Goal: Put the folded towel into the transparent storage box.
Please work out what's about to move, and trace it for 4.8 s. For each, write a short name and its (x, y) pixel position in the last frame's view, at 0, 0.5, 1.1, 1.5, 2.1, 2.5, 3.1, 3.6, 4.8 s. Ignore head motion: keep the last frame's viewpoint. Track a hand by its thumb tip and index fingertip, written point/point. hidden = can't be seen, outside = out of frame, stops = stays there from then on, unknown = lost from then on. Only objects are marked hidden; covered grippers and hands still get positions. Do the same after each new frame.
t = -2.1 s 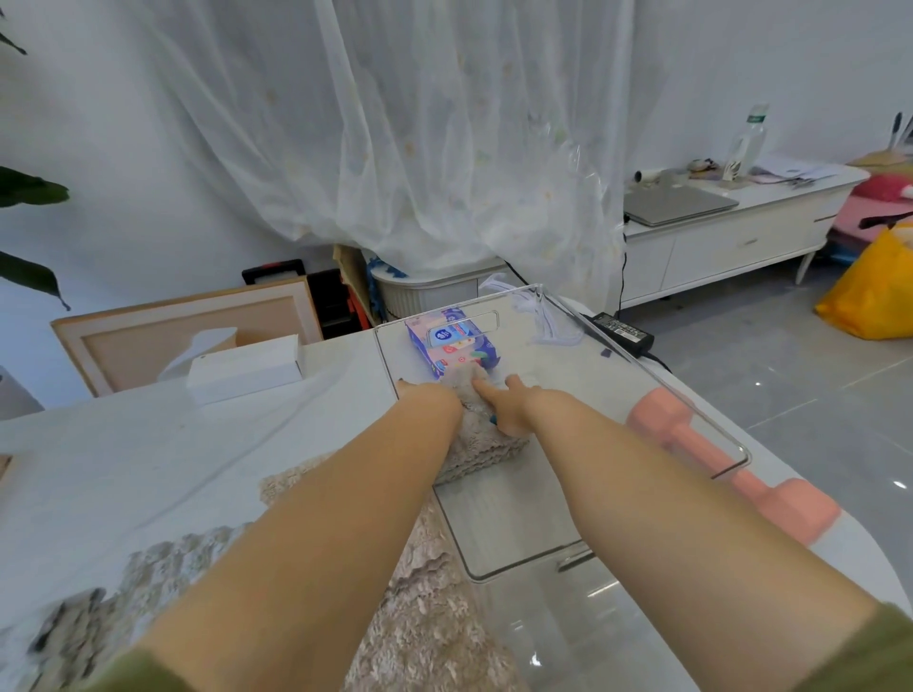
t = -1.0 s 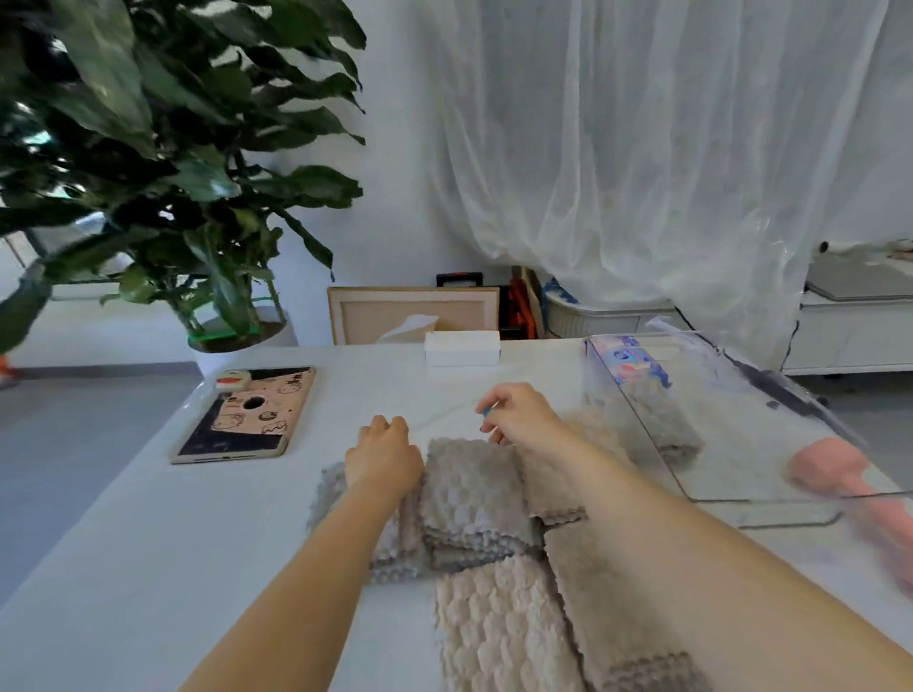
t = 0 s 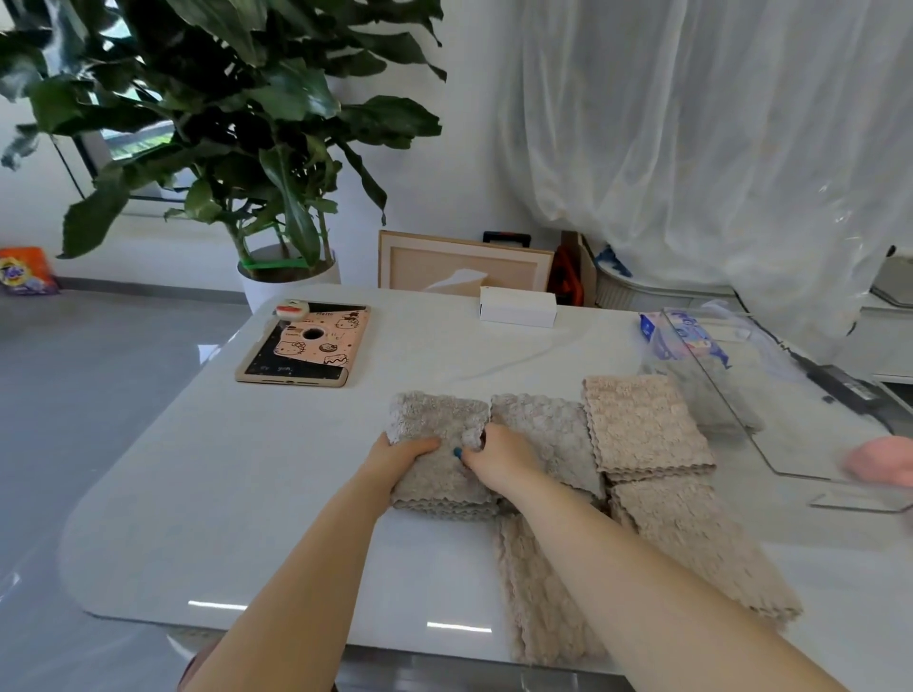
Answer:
folded gray towel stack: (439, 451) (436, 384) (733, 341) (797, 430) (738, 462) (743, 464) (754, 459) (743, 480) (743, 480)
folded gray towel stack: (548, 442) (548, 442) (548, 442) (548, 442) (548, 442) (548, 442) (548, 442) (548, 442) (675, 313)
left hand: (445, 440)/(424, 436) (429, 374)/(431, 378) (729, 297)/(666, 306) (782, 394)/(769, 370) (744, 447)/(719, 438) (755, 461)/(726, 419) (737, 480)/(730, 421) (627, 387)/(616, 367) (677, 279)/(663, 297)
right hand: (460, 444)/(483, 453) (462, 377)/(441, 390) (774, 328)/(754, 356) (816, 425)/(810, 445) (778, 475)/(764, 477) (772, 465)/(787, 475) (811, 501)/(819, 498) (692, 377)/(685, 378) (701, 301)/(675, 310)

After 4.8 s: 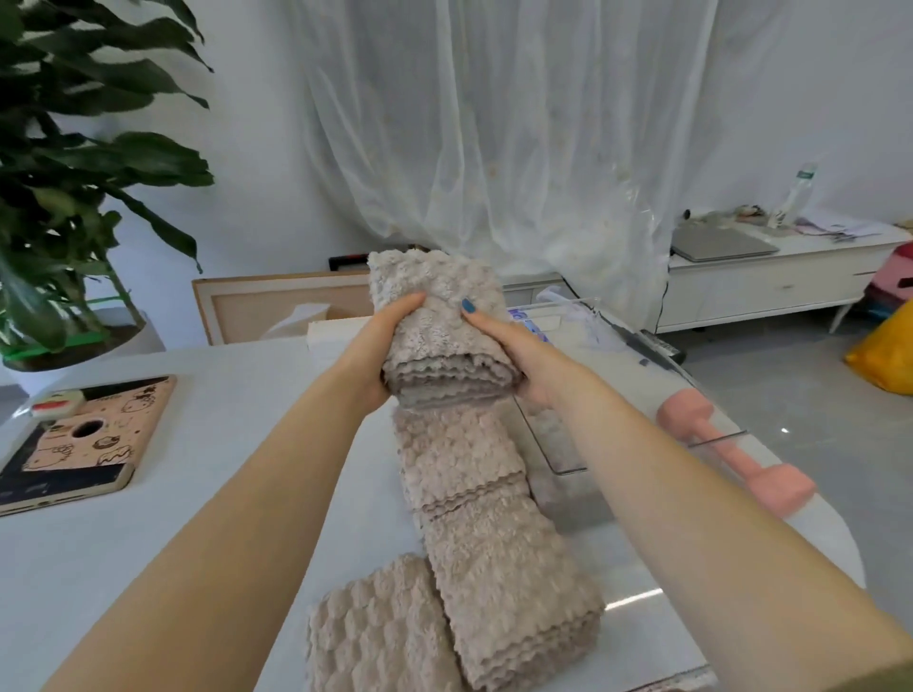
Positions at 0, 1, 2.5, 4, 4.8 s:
transparent storage box: (606, 407) (606, 407) (600, 406) (123, 516) (127, 538)
folded gray towel stack: (442, 328) (539, 360) (152, 442) stops
left hand: (428, 295)/(434, 313) (524, 374)/(519, 331) (531, 395)/(500, 407) outside (57, 573)/(53, 513)
right hand: (455, 314)/(452, 322) (539, 360)/(549, 354) (695, 401)/(689, 394) (289, 467)/(291, 462) (298, 485)/(315, 547)

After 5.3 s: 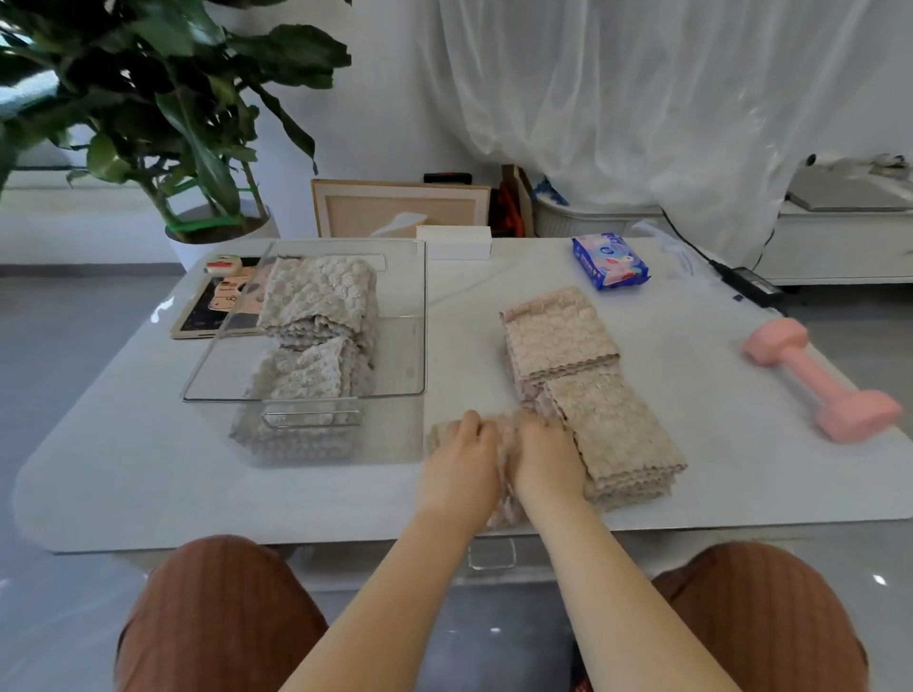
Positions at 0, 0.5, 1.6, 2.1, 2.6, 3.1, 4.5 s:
folded beige towel: (499, 464) (485, 461) (367, 340) (394, 376) (403, 382) stops
folded beige towel: (558, 335) (558, 335) (558, 335) (558, 335) (558, 335) (556, 330) (380, 354)
left hand: (484, 457)/(489, 440) (495, 459)/(472, 468) (359, 351)/(358, 349) (390, 392)/(385, 389) (382, 360)/(387, 325) (533, 344)/(503, 341) (380, 333)/(369, 342)
right hand: (520, 446)/(519, 432) (498, 460)/(528, 434) (429, 297)/(406, 290) (443, 373)/(426, 362) (496, 357)/(485, 347) (585, 337)/(618, 340) (454, 347)/(444, 316)

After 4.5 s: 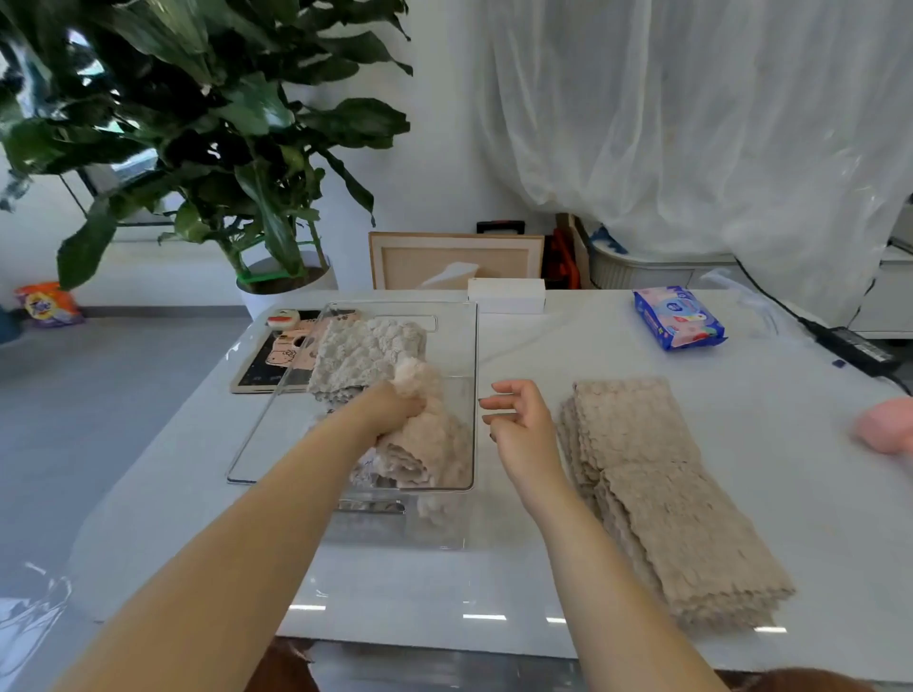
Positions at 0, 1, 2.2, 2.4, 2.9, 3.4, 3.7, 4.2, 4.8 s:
folded beige towel: (422, 428) (444, 455) (440, 436) stops
folded beige towel: (631, 422) (631, 422) (630, 406) (615, 389) (451, 333) (342, 440) (351, 449) (346, 439) (346, 439)
left hand: (424, 405)/(412, 412) (415, 463)/(442, 415) (605, 434)/(582, 420) (604, 412)/(566, 417) (431, 315)/(373, 292) (317, 455)/(348, 420) (324, 461)/(337, 415) (476, 360)/(501, 348) (606, 457)/(565, 437)
right hand: (501, 425)/(491, 392) (494, 452)/(476, 427) (654, 425)/(665, 420) (632, 400)/(640, 390) (481, 355)/(492, 294) (360, 470)/(357, 445) (364, 478)/(383, 418) (582, 389)/(558, 382) (641, 432)/(647, 420)

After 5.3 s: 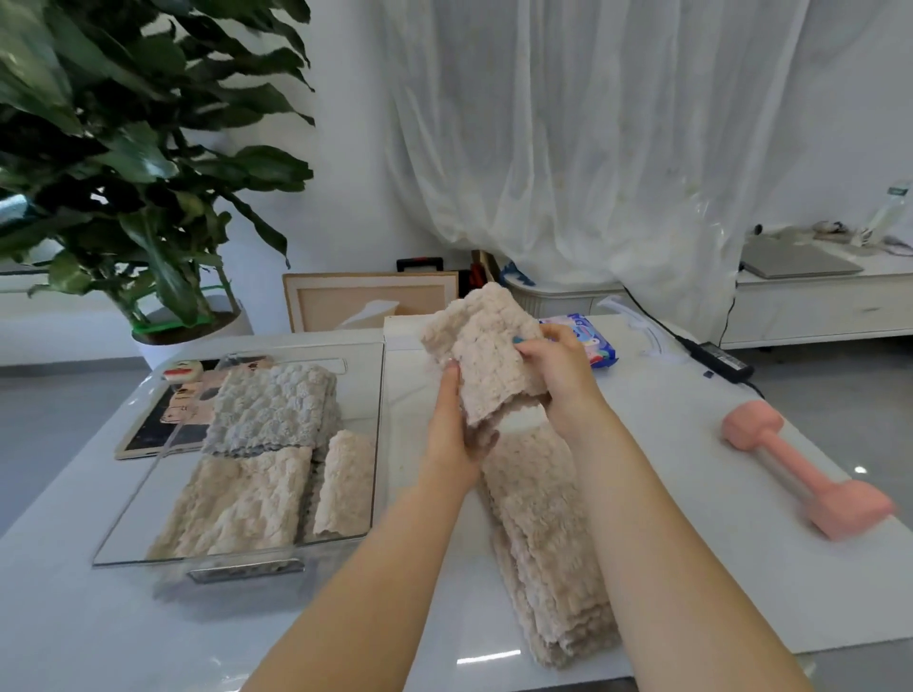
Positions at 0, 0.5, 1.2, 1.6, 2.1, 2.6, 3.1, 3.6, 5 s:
folded beige towel: (488, 354) (325, 381) (366, 403) (367, 401) (368, 423) (350, 418) (350, 418) (350, 418) hidden
folded beige towel: (528, 457) (528, 457) (528, 457) (528, 457) (528, 457) (528, 457) (517, 453) (492, 380) (357, 411)
left hand: (463, 365)/(487, 374) (322, 345)/(341, 366) (354, 405)/(331, 387) (369, 417)/(370, 384) (372, 446)/(366, 417) (404, 356)/(411, 341) (499, 479)/(487, 478) (485, 398)/(479, 397) (368, 412)/(360, 390)
right hand: (512, 347)/(523, 331) (347, 368)/(325, 364) (407, 401)/(391, 396) (365, 407)/(363, 377) (367, 408)/(374, 372) (499, 439)/(503, 431) (541, 474)/(551, 468) (523, 388)/(514, 367) (371, 432)/(367, 405)

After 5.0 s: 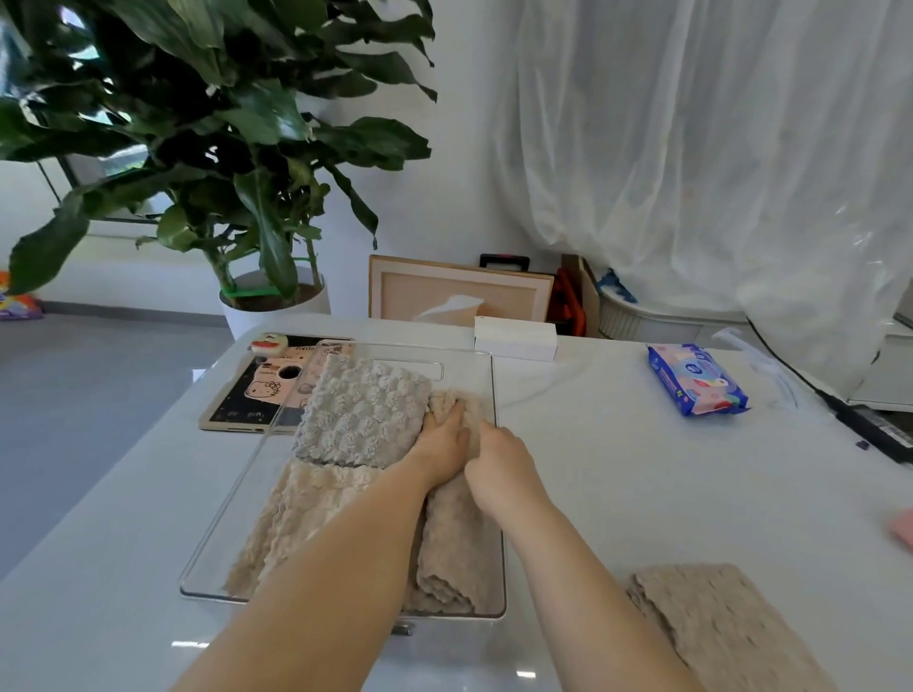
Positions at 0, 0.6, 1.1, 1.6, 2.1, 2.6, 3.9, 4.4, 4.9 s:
folded beige towel: (725, 628) (725, 628) (733, 655) (755, 651) (636, 554) (439, 409) (458, 419) stops
folded beige towel: hidden hidden hidden outside outside outside outside (684, 668) (695, 642)
left hand: (469, 427)/(459, 399) (434, 408)/(441, 411) (702, 616)/(655, 605) (711, 629)/(673, 620) (619, 501)/(621, 497) (426, 371)/(425, 383) (459, 400)/(445, 368) (663, 609)/(659, 607) (712, 660)/(682, 634)
right hand: (484, 459)/(475, 423) (517, 457)/(507, 418) (750, 619)/(769, 620) (771, 641)/(794, 615) (661, 605)/(622, 527) (460, 536)/(512, 474) (488, 552)/(503, 479) (752, 652)/(753, 623) (744, 666)/(782, 660)

